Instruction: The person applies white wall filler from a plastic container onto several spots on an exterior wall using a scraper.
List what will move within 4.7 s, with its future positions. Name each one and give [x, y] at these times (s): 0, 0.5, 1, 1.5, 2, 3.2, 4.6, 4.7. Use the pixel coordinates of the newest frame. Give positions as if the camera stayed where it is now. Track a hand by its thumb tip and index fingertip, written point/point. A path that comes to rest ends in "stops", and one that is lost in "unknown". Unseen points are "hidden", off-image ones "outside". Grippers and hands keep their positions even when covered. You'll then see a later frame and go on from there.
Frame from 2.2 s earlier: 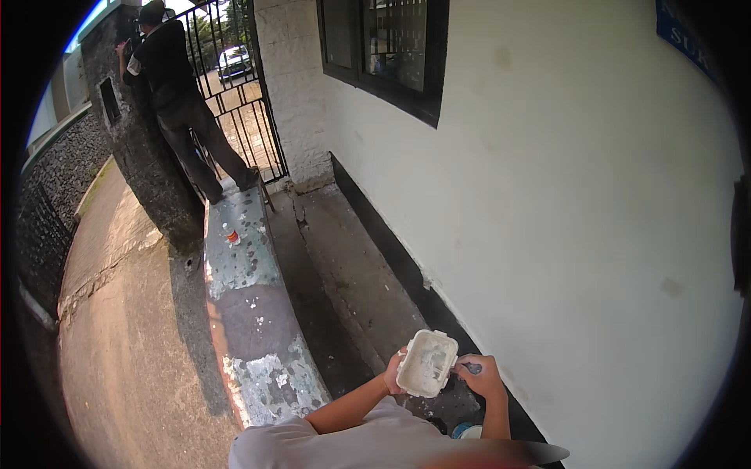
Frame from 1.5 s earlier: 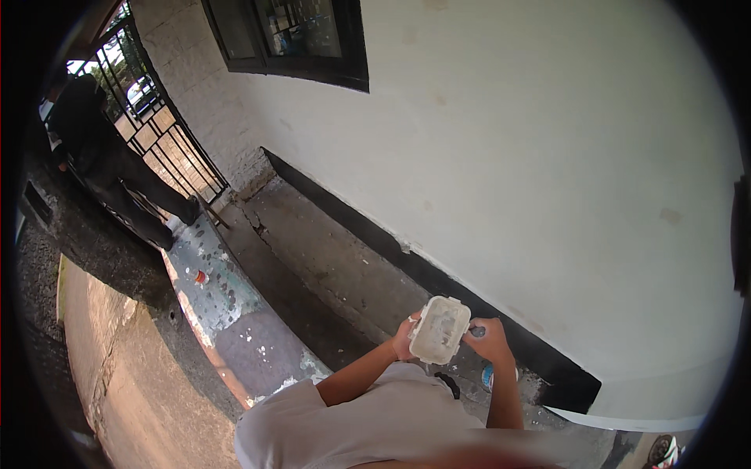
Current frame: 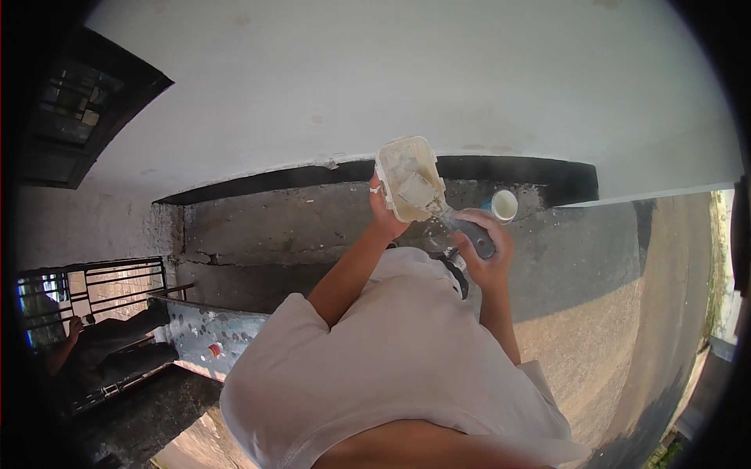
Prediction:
white plastic filler container: [410, 178] [379, 160] [355, 157] [346, 165] [357, 177] [410, 183] stops
gray-handled scraper: [446, 215] [406, 212] [391, 193] [388, 191] [394, 201] [432, 202] [442, 211] [443, 213]
left hand: [376, 170]/[415, 154] [336, 157]/[377, 135] [309, 161]/[348, 129] [306, 172]/[341, 140] [318, 183]/[352, 152] [371, 176]/[415, 158] [371, 167]/[413, 159] [372, 168]/[414, 161]
right hand: [457, 234]/[462, 216] [410, 234]/[420, 228] [407, 210]/[412, 200] [401, 207]/[407, 198] [407, 216]/[413, 208] [439, 214]/[443, 207] [447, 237]/[456, 232] [446, 236]/[456, 231]

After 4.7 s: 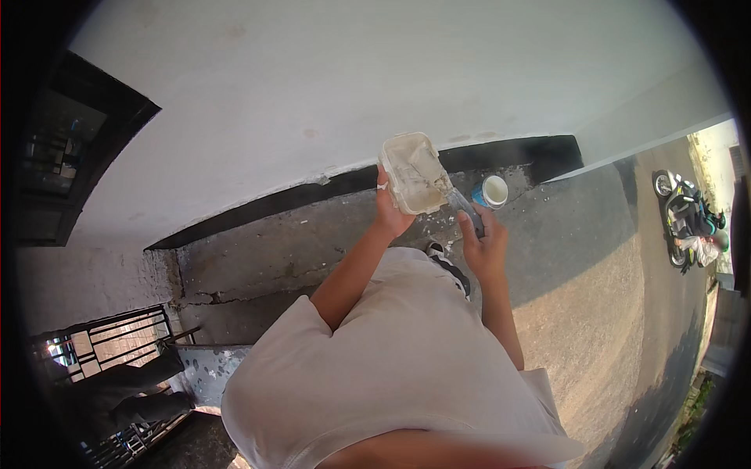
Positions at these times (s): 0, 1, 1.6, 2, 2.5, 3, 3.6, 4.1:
white plastic filler container: [414, 172] [411, 186] [411, 190] [422, 197] [424, 194] [420, 185] [386, 167] [412, 171]
gray-handled scraper: [453, 195] [448, 207] [454, 207] [472, 185] [472, 174] [465, 167] [436, 174] [445, 176]
left hand: [375, 164]/[413, 152] [380, 185]/[405, 165] [389, 186]/[401, 157] [398, 178]/[424, 167] [399, 170]/[430, 171] [392, 155]/[428, 161] [347, 162]/[381, 138] [382, 179]/[394, 159]
right hand: [461, 215]/[468, 209] [454, 224]/[464, 225] [464, 219]/[475, 219] [487, 188]/[496, 188] [488, 174]/[499, 174] [473, 172]/[488, 170] [463, 186]/[457, 183] [463, 175]/[463, 190]

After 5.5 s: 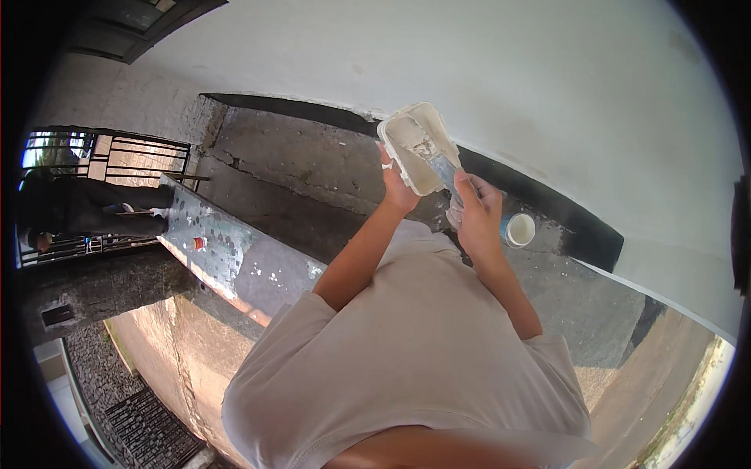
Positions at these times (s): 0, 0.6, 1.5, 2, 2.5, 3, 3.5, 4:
white plastic filler container: [418, 148] [404, 151] [387, 143] [381, 132] [376, 120] [383, 140] stops
gray-handled scraper: [438, 162] [440, 177] [440, 161] [398, 196] [418, 202] [415, 198] [410, 183] [393, 174]
left hand: [378, 141]/[418, 122] [363, 150]/[401, 125] [351, 131]/[389, 118] [344, 117]/[387, 108] [338, 105]/[385, 97] [348, 121]/[399, 118] [345, 123]/[389, 117] [349, 129]/[394, 126]
right hand: [461, 171]/[447, 183] [460, 185]/[453, 197] [452, 195]/[455, 191] [404, 236]/[404, 208] [417, 237]/[433, 217] [424, 216]/[433, 214] [425, 209]/[422, 206] [439, 243]/[435, 239]

